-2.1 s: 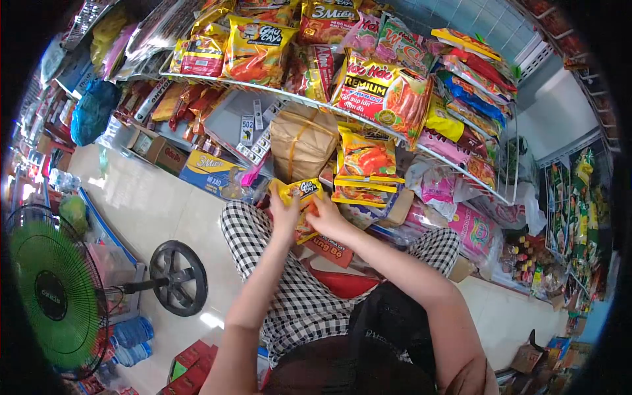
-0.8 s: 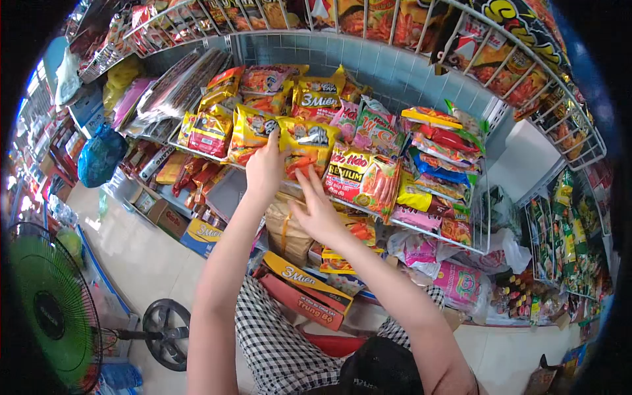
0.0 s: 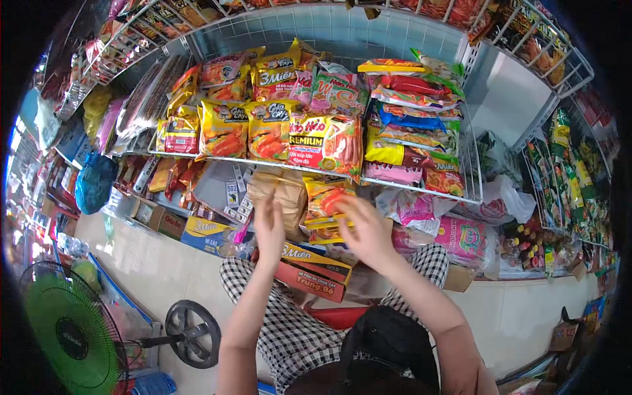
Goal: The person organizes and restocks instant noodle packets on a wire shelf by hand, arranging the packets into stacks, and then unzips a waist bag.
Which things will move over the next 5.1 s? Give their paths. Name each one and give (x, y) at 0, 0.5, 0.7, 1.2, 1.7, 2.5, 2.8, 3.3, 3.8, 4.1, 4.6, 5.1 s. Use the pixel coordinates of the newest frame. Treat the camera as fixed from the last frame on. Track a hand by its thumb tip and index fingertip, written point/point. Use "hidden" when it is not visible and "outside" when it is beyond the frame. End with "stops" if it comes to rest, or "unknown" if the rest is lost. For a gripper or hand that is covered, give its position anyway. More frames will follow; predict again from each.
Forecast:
yellow Gau Cay noodle packet: (327, 199) (330, 204) (320, 224) (247, 99) (274, 78) stops
yellow Gau Cay noodle packet: hidden hidden (337, 202) (337, 202) (337, 202) (334, 201) (336, 200) (334, 203) (283, 227) (242, 123) (261, 133) (261, 133)
left hand: (277, 204)/(272, 191) (315, 221)/(312, 216) (308, 255)/(304, 245) (233, 154)/(221, 136) (256, 122)/(249, 110) (327, 217)/(309, 205) (330, 220)/(314, 206) (329, 224)/(317, 209) (278, 268)/(264, 250) (232, 152)/(216, 134) (292, 213)/(290, 204) (312, 238)/(307, 228)
right hand: (343, 221)/(339, 204) (351, 224)/(354, 203) (341, 261)/(339, 234) (281, 170)/(279, 123) (283, 126)/(287, 98) (345, 207)/(357, 196) (347, 209)/(358, 196) (347, 213)/(360, 198) (308, 248)/(314, 221) (265, 153)/(279, 118) (332, 221)/(329, 208) (346, 233)/(346, 220)

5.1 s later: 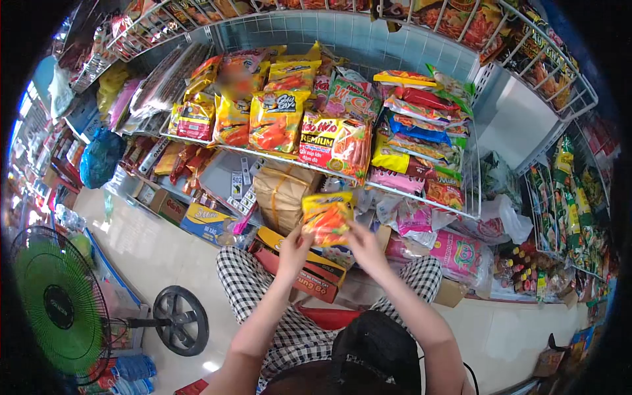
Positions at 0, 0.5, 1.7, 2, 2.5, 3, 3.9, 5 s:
yellow Gau Cay noodle packet: (328, 218) (269, 85) (278, 95) stops
yellow Gau Cay noodle packet: hidden (318, 212) (333, 219) (316, 236) (279, 74) (282, 71) stops
green and gold 3 Mien noodle packet: hidden hidden hidden hidden (324, 221) (324, 221) (365, 231) (468, 183)
left hand: (312, 235)/(307, 225) (247, 101)/(241, 89) (318, 231)/(310, 221) (302, 259)/(293, 246) (258, 99)/(246, 85) (266, 187)/(261, 175) (348, 249)/(336, 225) (446, 185)/(444, 160)
right hand: (345, 233)/(347, 222) (289, 102)/(294, 79) (345, 235)/(348, 224) (337, 264)/(338, 243) (305, 103)/(312, 78) (332, 189)/(324, 176) (384, 241)/(391, 223) (483, 193)/(493, 181)

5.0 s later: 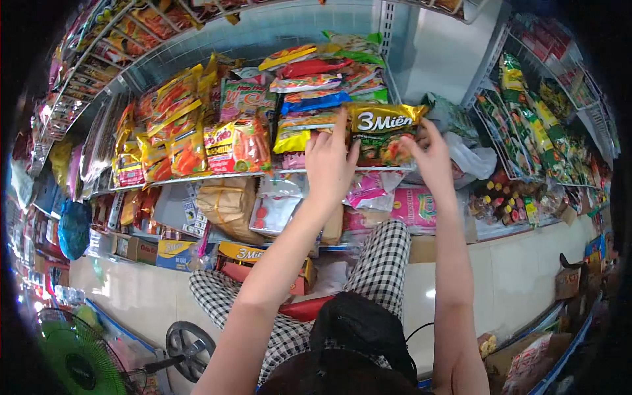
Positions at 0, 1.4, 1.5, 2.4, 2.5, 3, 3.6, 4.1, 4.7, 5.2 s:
green and gold 3 Mien noodle packet: (385, 134) (385, 157) stops
left hand: (355, 146)/(343, 121) (313, 308)/(321, 301) (313, 310)/(321, 306) (316, 288)/(325, 286) (315, 298)/(327, 291) (309, 335)/(319, 330) (308, 328)/(323, 317) (307, 318)/(321, 295) (300, 312)/(311, 292) (283, 308)/(292, 297)
right hand: (404, 139)/(415, 122) (410, 345)/(395, 335) (404, 346)/(395, 337) (311, 275)/(321, 284) (310, 276)/(319, 286) (308, 286)/(320, 296) (379, 306)/(390, 310) (403, 360)/(396, 355) (413, 348)/(412, 343) (291, 289)/(293, 284)

